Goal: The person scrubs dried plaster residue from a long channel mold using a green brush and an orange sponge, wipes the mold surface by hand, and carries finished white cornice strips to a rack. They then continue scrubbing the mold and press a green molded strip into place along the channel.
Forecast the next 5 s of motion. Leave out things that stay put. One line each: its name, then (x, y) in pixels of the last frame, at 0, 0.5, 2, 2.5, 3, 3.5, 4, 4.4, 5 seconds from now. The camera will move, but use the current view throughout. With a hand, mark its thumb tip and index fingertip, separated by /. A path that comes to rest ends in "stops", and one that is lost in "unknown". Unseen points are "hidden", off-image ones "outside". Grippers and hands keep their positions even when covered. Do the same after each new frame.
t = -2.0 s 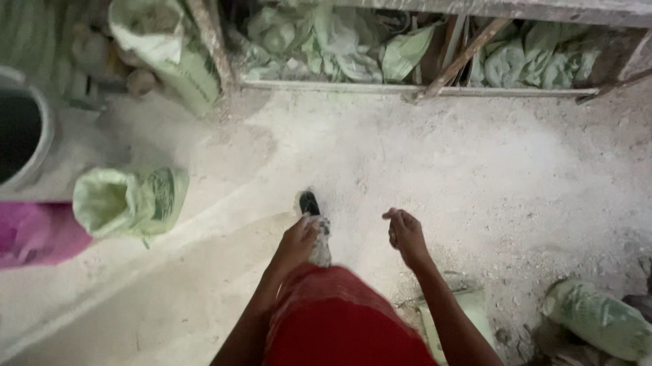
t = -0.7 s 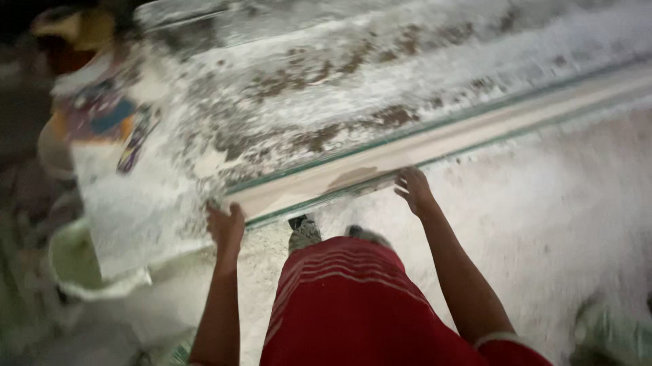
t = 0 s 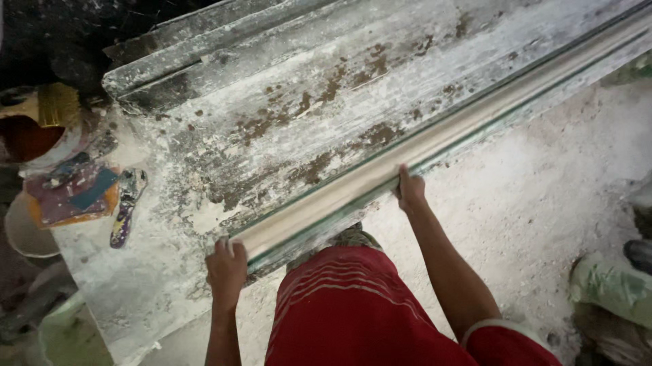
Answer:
long green-edged channel mold: (428, 148) (416, 149) (399, 117) (398, 120) (396, 123) (402, 134) (386, 130) (359, 44) (351, 24)
white plaster cornice strip: (428, 140) (418, 137) hidden hidden hidden (409, 105) stops
left hand: (238, 240)/(224, 236) (341, 194)/(340, 164) (305, 153)/(303, 141) (306, 159)/(304, 147) (307, 159)/(304, 149) (332, 176)/(329, 169) (309, 158)/(309, 155) (283, 70)/(287, 61) (271, 57)/(284, 40)
right hand: (402, 156)/(396, 169) (395, 139)/(392, 153) (405, 100)/(405, 87) (411, 99)/(414, 90) (414, 100)/(417, 94) (475, 90)/(489, 78) (535, 34)/(551, 36) outside outside

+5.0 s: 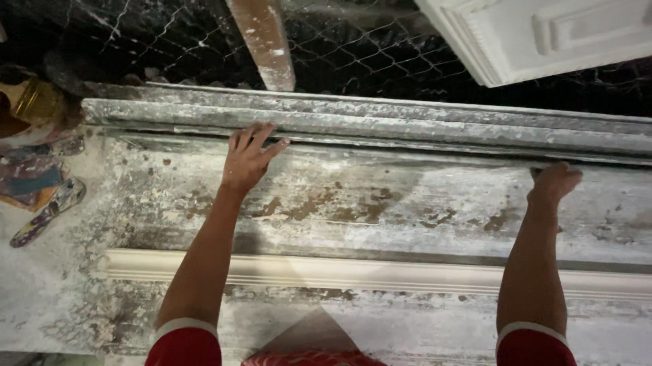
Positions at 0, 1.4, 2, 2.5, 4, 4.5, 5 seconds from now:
long green-edged channel mold: (382, 148) (454, 145) stops
white plaster cornice strip: (382, 276) (382, 276) (457, 267) (478, 283) outside outside outside
left hand: (267, 148)/(287, 141) (320, 247)/(304, 225) (347, 238)/(316, 237) (333, 259)/(285, 268) unknown
right hand: (570, 144)/(578, 147) (483, 280)/(472, 265) (601, 246)/(648, 259) outside outside outside outside

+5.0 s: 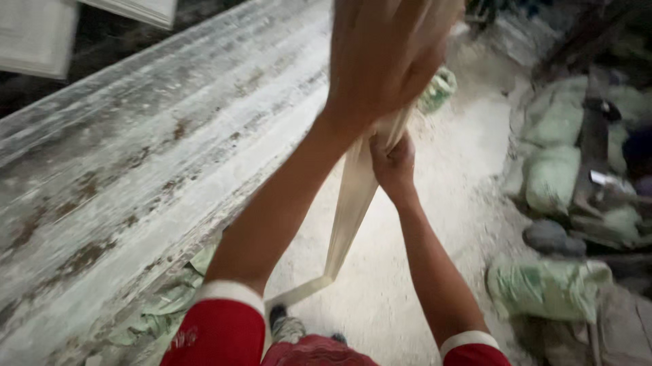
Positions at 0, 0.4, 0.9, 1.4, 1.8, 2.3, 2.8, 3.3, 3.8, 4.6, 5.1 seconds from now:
white plaster cornice strip: (362, 168) (403, 142) (478, 238) outside outside outside hidden hidden hidden hidden hidden
right hand: (373, 136)/(381, 120) (412, 136)/(421, 133) (482, 209)/(513, 208) outside outside unknown

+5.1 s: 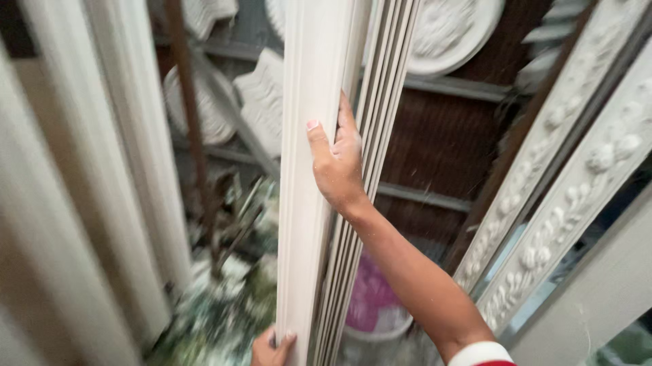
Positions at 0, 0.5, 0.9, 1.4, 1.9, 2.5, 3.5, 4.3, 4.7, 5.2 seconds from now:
white plaster cornice strip: (308, 183) (319, 84) (331, 67) (307, 67) (291, 70) (349, 116) hidden hidden hidden hidden
left hand: (293, 329)/(290, 322) (313, 238)/(315, 235) (317, 215)/(331, 215) (288, 192)/(303, 200) (276, 196)/(287, 205) (331, 214)/(337, 210) (318, 221)/(318, 197) outside unknown
right hand: (310, 122)/(326, 82) outside outside outside outside (328, 73)/(338, 23) (363, 329)/(388, 307) outside unknown

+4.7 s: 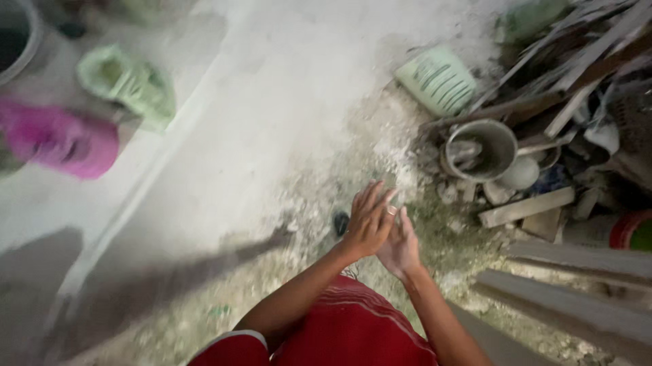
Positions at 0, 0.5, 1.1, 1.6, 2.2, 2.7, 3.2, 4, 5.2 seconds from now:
left hand: (390, 208)/(393, 185) (383, 78)/(383, 85) outside outside outside outside outside outside outside
right hand: (404, 208)/(374, 198) (417, 66)/(406, 66) outside outside outside outside outside outside outside

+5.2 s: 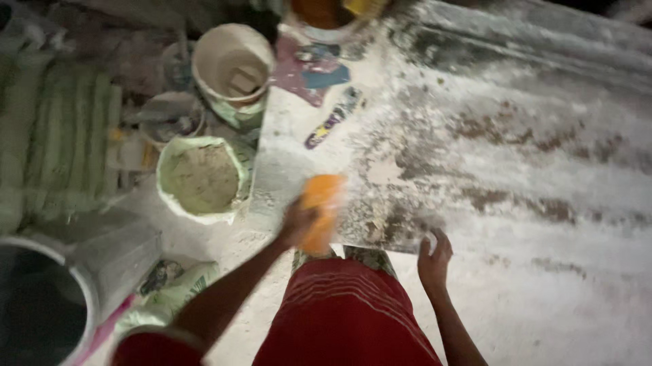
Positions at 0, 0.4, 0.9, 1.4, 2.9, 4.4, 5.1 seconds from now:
flat orange scraper: (320, 211) (352, 192) (323, 223) (344, 236) (346, 187) (411, 191) (416, 166)
left hand: (323, 206)/(317, 192) (337, 208)/(342, 197) (311, 231)/(321, 228) (334, 243)/(345, 240) (331, 197)/(341, 194) (395, 201)/(404, 200) (397, 169)/(406, 171)
right hand: (422, 237)/(431, 224) (435, 239)/(452, 229) (435, 243)/(450, 232) (435, 246)/(447, 235) (443, 230)/(456, 223) (447, 238)/(459, 228) (443, 240)/(455, 232)

